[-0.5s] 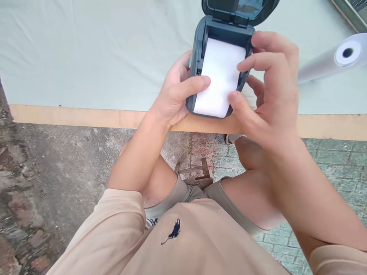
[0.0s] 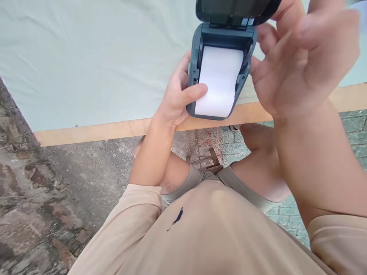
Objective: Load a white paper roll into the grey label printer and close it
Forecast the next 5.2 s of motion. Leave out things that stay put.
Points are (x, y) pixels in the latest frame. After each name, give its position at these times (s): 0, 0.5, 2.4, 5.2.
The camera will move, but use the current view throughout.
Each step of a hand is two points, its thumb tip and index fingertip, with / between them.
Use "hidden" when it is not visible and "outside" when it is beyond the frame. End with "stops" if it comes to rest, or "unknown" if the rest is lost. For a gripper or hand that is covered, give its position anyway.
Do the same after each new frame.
grey label printer: (221, 70) (223, 79) (224, 81) (220, 77)
white paper roll with wide black core: (221, 66) (219, 105) (229, 68) (251, 116)
white paper roll with narrow core: (348, 49) (348, 49) hidden (281, 31)
left hand: (209, 83)/(210, 59) (211, 76)/(216, 66) (202, 69)/(213, 67) (205, 66)/(220, 60)

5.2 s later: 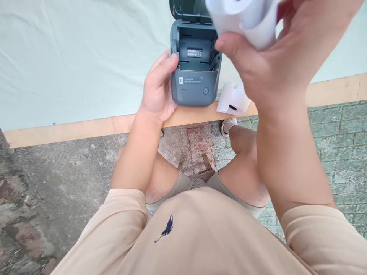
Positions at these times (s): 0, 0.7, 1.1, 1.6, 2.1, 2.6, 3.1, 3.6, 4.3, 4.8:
grey label printer: (196, 63) (189, 68) (191, 70) (192, 69) (190, 72) (191, 70) (189, 71) (190, 71) (192, 69) (186, 72)
white paper roll with narrow core: (244, 17) (206, 49) (207, 50) (216, 36) (210, 54) (213, 41) (208, 48) (214, 42) (230, 15) (221, 19)
left hand: (179, 51)/(194, 45) (180, 54)/(193, 53) (182, 57)/(194, 50) (183, 62)/(193, 48) (185, 62)/(189, 46) (183, 61)/(191, 45) (185, 61)/(184, 45) (185, 60)/(190, 49) (184, 59)/(193, 49) (177, 43)/(176, 38)
right hand: (215, 45)/(229, 5) (209, 47)/(205, 47) (209, 63)/(198, 38) (218, 54)/(208, 19) (223, 67)/(210, 44) (223, 58)/(208, 27) (216, 62)/(197, 31) (213, 62)/(202, 34) (209, 55)/(262, 23) (206, 56)/(257, 39)

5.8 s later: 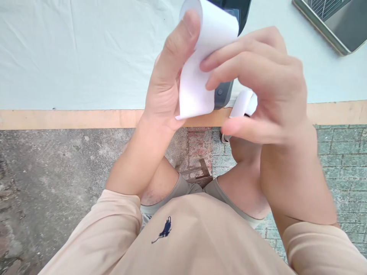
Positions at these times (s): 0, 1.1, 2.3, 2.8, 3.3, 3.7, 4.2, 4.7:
grey label printer: (221, 80) (221, 80) (221, 80) (214, 73) hidden hidden hidden hidden
white paper roll with narrow core: (209, 31) (265, 20) (214, 63) (215, 65) (208, 55) (198, 94) (205, 93) (208, 83)
left hand: (186, 16)/(217, 40) (194, 30)/(225, 29) (204, 69)/(192, 75) (204, 63)/(195, 74) (197, 91)/(188, 32) (189, 36)/(202, 39) (198, 30)/(213, 52) (181, 39)/(207, 41)
right hand: (226, 112)/(217, 95) (243, 53)/(243, 7) (224, 77)/(221, 74) (223, 81)/(233, 45) (221, 74)/(267, 44) (212, 91)/(225, 20) (221, 77)/(225, 33) (247, 44)/(224, 30)

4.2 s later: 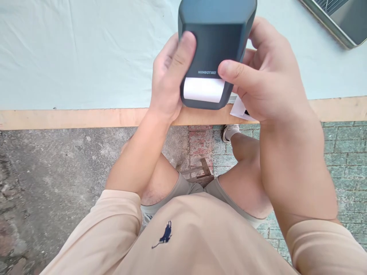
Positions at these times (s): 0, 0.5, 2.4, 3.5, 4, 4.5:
grey label printer: (211, 55) (213, 50) (219, 66) (222, 61) (220, 66) (222, 72)
white paper roll with wide black core: (243, 110) (243, 110) (243, 110) (243, 110) (276, 81) hidden
white paper roll with narrow core: (204, 89) (206, 78) (349, 17) (312, 67) stops
left hand: (195, 23)/(211, 46) (178, 34)/(205, 35) (198, 48)/(218, 51) (201, 55)/(214, 56) (215, 60)/(217, 57) (232, 97)/(227, 28)
right hand: (220, 72)/(223, 26) (247, 36)/(222, 21) outside (243, 117)/(256, 94) (256, 105)/(275, 77) (320, 102)/(319, 51)

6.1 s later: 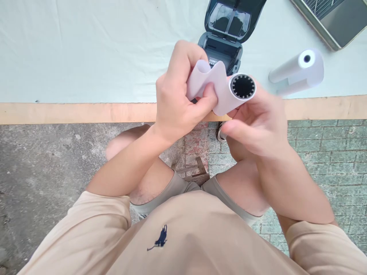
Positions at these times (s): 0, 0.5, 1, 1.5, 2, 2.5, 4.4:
grey label printer: (221, 57) (221, 57) (221, 57) (221, 57) (221, 57) (221, 57) (211, 62)
white paper roll with wide black core: (237, 92) (240, 89) (227, 107) (230, 93) (230, 84) (220, 49) (215, 95)
left hand: (216, 84)/(205, 79) (231, 120)/(261, 80) (240, 123)/(234, 93) (233, 106)/(226, 84) (226, 107)/(231, 70) (227, 92)/(208, 88) (204, 70)/(201, 48)
right hand: (228, 121)/(215, 101) (243, 105)/(240, 78) (224, 114)/(232, 89) (234, 107)/(246, 84) (232, 92)/(249, 78) (229, 64)/(226, 42) unknown

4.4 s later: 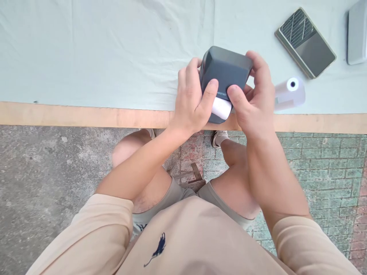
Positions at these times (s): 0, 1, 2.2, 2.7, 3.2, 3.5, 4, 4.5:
white paper roll with wide black core: (221, 108) (221, 105) (232, 88) (346, 59) (330, 77) (326, 82) stops
left hand: (216, 87)/(210, 68) (202, 59)/(227, 64) (219, 79)/(229, 75) (212, 67)/(226, 76) (216, 68)/(230, 75) (217, 68)/(229, 76) (216, 70)/(228, 77) (222, 77)/(230, 75)

